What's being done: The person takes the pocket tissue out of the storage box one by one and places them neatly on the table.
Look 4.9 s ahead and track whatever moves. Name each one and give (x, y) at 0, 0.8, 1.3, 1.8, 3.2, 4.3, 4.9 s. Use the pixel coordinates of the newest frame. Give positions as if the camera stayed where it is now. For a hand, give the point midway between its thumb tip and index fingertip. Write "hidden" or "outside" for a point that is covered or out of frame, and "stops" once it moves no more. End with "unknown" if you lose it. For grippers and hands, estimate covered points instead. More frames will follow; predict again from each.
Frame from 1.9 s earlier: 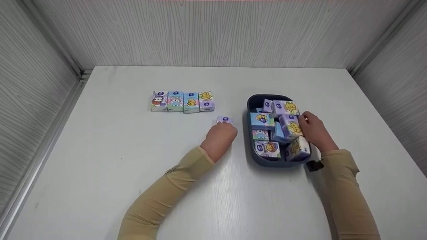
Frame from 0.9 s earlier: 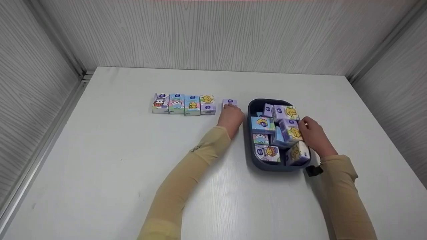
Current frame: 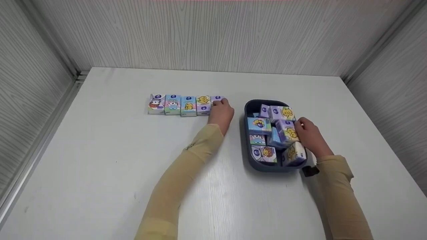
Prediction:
blue tissue pack with yellow cartoon: (260, 125) (260, 125) (260, 125) (262, 127) (263, 115) (184, 139) (162, 133)
left hand: (222, 106) (229, 100) (260, 115) (265, 125) (262, 109) (192, 149) (165, 135)

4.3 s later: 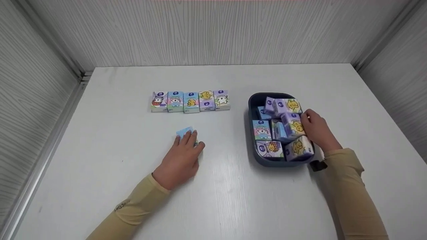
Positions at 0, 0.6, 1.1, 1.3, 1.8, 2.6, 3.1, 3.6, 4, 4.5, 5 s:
blue tissue pack with yellow cartoon: (187, 137) (165, 131) (158, 121) stops
left hand: (195, 146) (168, 133) (160, 125) (160, 124) (159, 121) (230, 125) (271, 145) (278, 148) (275, 152) (270, 146) (272, 146)

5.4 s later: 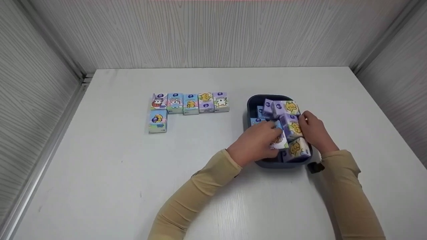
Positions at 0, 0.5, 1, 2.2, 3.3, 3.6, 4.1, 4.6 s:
purple tissue pack with orange cartoon: (276, 139) (267, 132) (236, 130) (203, 133) (176, 124) stops
left hand: (274, 141) (266, 131) (235, 131) (206, 133) (187, 125) (183, 121) (180, 119) (189, 120)

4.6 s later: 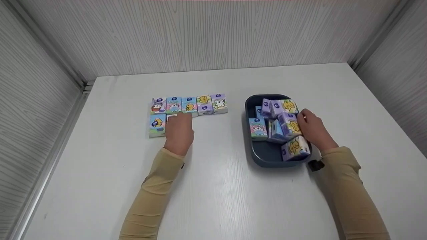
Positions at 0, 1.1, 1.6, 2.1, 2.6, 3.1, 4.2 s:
blue and pink tissue pack with white cartoon: (258, 129) (259, 129) (258, 129) (260, 135) (263, 139) (266, 145) (255, 129)
left hand: (188, 122) (257, 130) (262, 135) (267, 144) (266, 140) (267, 140) (255, 124)

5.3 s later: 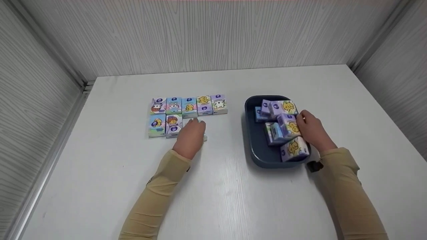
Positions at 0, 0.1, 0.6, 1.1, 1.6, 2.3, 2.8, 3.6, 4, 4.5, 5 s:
purple tissue pack with yellow cartoon: (295, 149) (295, 149) (295, 149) (295, 149) (295, 149) (295, 149) (295, 149) (292, 146) (289, 147) (281, 142) (272, 137)
left hand: (200, 127) (199, 126) (198, 120) (196, 119) (196, 121) (230, 121) (286, 150) (294, 152) (292, 152) (282, 140) (268, 130)

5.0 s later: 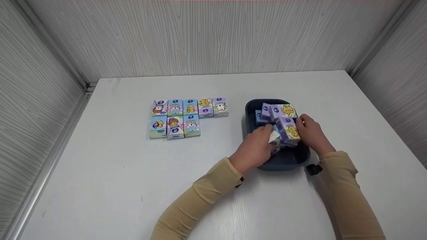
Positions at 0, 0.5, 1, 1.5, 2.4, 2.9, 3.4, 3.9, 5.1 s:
purple tissue pack with yellow cartoon: (272, 139) (252, 124) (230, 139) (222, 140) (207, 125) stops
left hand: (268, 132) (250, 118) (231, 134) (225, 148) (208, 134) (210, 131) (236, 129) (268, 130) (283, 136)

